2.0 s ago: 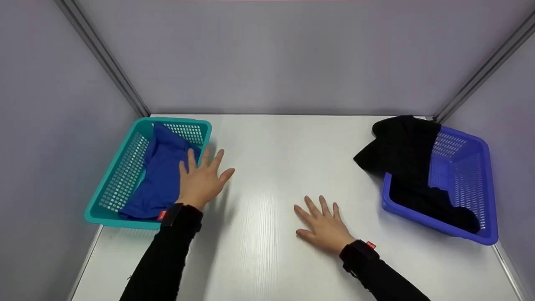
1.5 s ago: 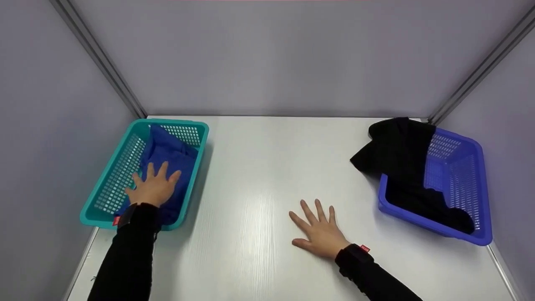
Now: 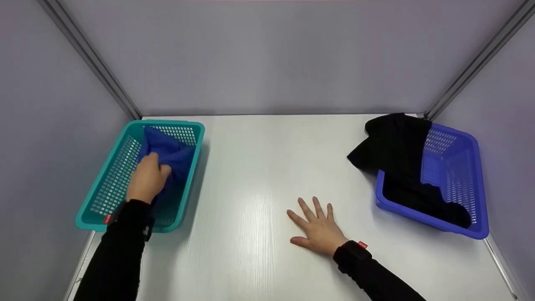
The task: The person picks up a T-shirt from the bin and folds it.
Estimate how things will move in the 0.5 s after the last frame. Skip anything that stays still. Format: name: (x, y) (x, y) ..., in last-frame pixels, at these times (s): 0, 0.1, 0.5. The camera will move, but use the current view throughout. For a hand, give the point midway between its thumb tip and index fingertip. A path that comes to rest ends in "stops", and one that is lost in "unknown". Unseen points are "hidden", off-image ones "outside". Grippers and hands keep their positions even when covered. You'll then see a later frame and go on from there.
blue T-shirt: (168, 163) (168, 165) (185, 125)
left hand: (161, 168) (151, 149) (150, 70)

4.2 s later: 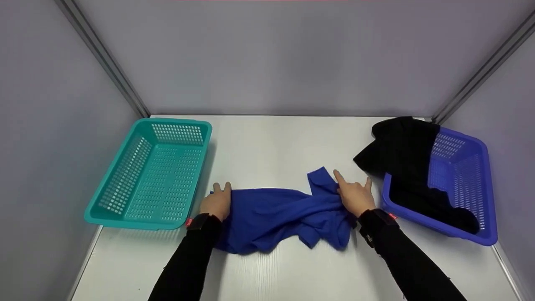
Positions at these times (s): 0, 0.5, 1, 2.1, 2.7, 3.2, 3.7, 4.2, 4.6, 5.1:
blue T-shirt: (286, 214) (289, 209) (286, 191) (283, 176) (287, 165) (287, 186) (287, 178) (290, 184) (292, 186) (292, 178)
left hand: (226, 193) (226, 184) (216, 157) (242, 208) (231, 182) (211, 216) (204, 225) (206, 225) (208, 220) (210, 198)
right hand: (336, 183) (350, 171) (362, 139) (329, 213) (360, 186) (346, 240) (375, 218) (388, 226) (387, 217) (370, 167)

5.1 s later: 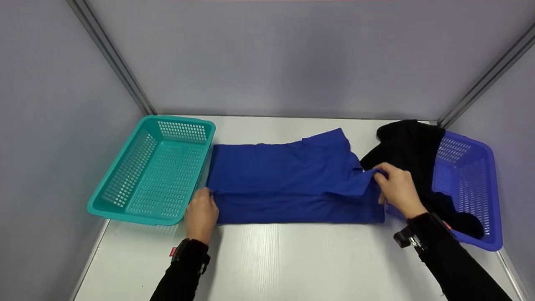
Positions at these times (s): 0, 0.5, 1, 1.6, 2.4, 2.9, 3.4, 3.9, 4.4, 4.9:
blue T-shirt: (293, 181) (293, 181) (289, 181) (289, 199) (289, 199) (289, 204) (291, 213) (290, 218) (293, 216) (294, 214)
left hand: (209, 197) (211, 193) (241, 208) (236, 223) (238, 201) (230, 192) (227, 194) (226, 200) (221, 192) (220, 184)
right hand: (373, 174) (364, 167) (341, 203) (335, 205) (329, 198) (337, 186) (342, 199) (344, 191) (344, 181) (349, 177)

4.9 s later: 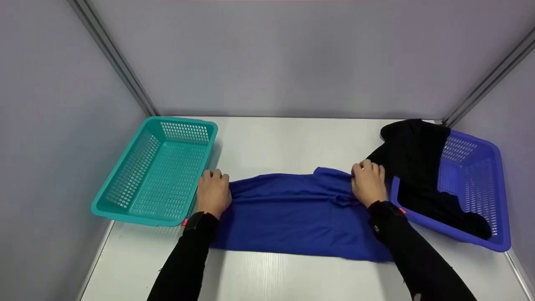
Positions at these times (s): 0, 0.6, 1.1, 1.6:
left hand: (223, 185) (220, 196) (217, 188) (214, 171)
right hand: (353, 177) (345, 221) (352, 199) (367, 150)

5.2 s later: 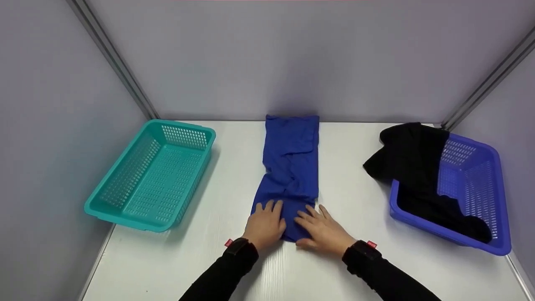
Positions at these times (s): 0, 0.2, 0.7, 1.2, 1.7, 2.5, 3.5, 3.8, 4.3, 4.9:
blue T-shirt: (290, 179) (290, 179) (291, 181) (292, 180) (296, 186) (294, 198) (294, 198) (294, 198) (294, 188) (298, 218)
left hand: (281, 211) (274, 225) (267, 235) (263, 225) (268, 209) (266, 188) (264, 243) (260, 238) (260, 215) (259, 204)
right hand: (296, 230) (303, 234) (315, 231) (324, 225) (333, 212) (321, 187) (320, 242) (324, 240) (331, 216) (333, 204)

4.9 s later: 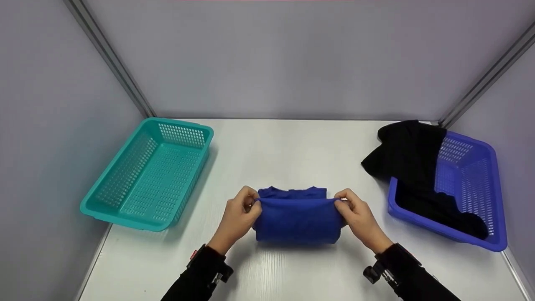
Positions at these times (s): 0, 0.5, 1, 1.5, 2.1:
left hand: (258, 202) (260, 186) (258, 189) (258, 192) (259, 206)
right hand: (332, 202) (324, 185) (319, 189) (320, 192) (321, 207)

